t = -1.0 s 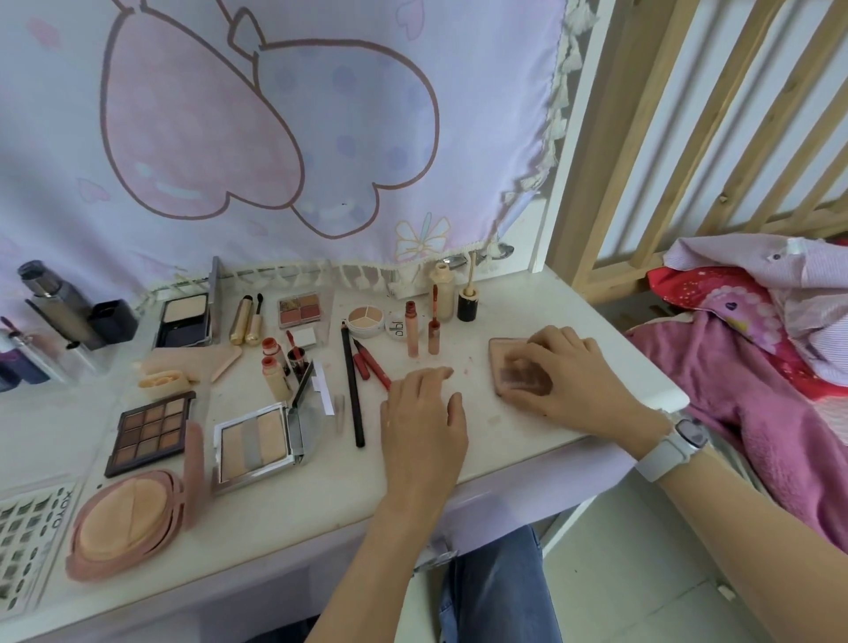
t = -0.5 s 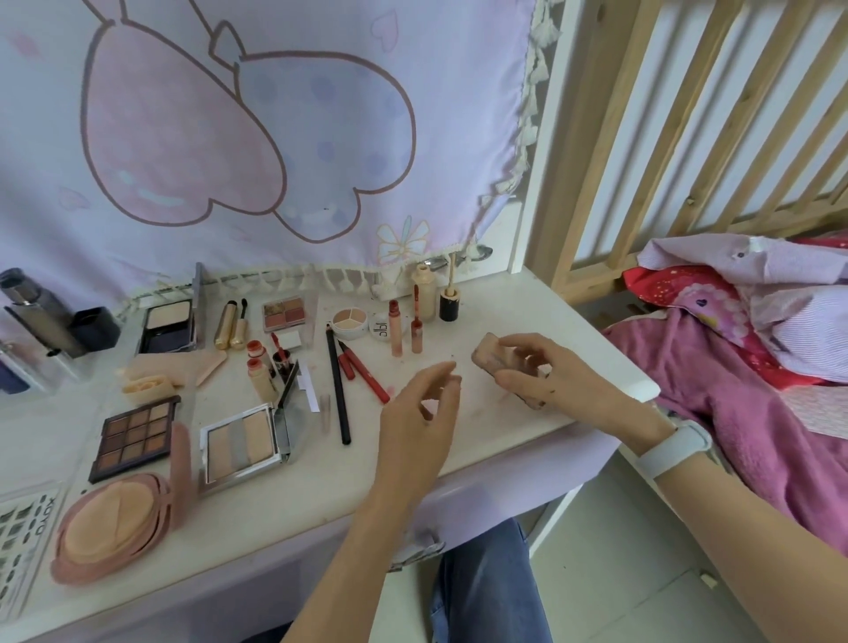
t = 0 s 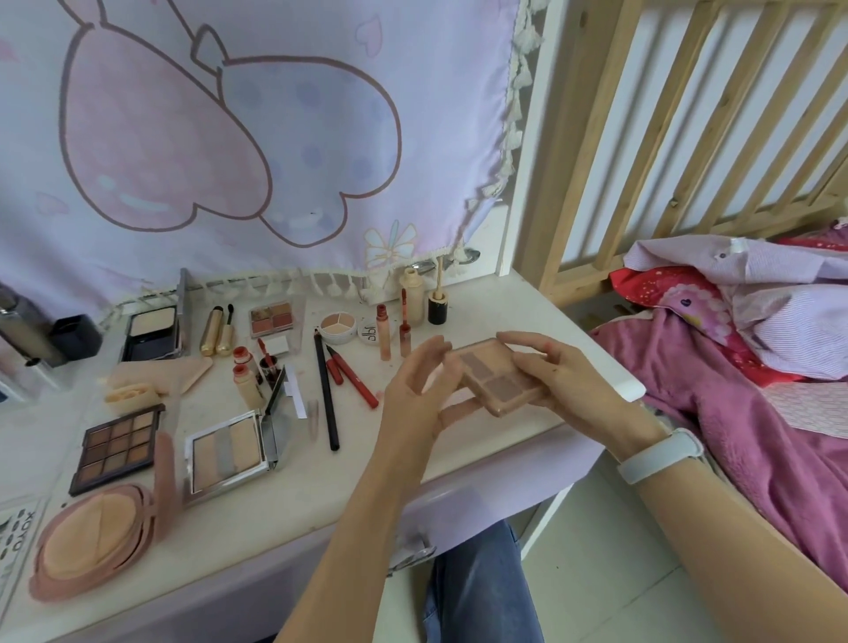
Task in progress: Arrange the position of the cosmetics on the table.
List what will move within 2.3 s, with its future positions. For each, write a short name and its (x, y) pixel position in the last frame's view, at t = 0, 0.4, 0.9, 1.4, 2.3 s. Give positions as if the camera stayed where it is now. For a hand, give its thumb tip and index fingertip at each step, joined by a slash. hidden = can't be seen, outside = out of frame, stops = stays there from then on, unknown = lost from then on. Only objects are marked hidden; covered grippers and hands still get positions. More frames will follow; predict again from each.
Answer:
pink four-shade makeup palette: (496, 375) (458, 356) (468, 375) (480, 368) (483, 333)
left hand: (461, 360)/(454, 341) (463, 356)/(459, 340) (443, 332)/(487, 361) (449, 331)/(486, 360) (480, 385)/(444, 346)
right hand: (509, 356)/(492, 339) (511, 360)/(490, 362) (492, 386)/(481, 370) (519, 335)/(502, 342) (542, 285)/(529, 300)

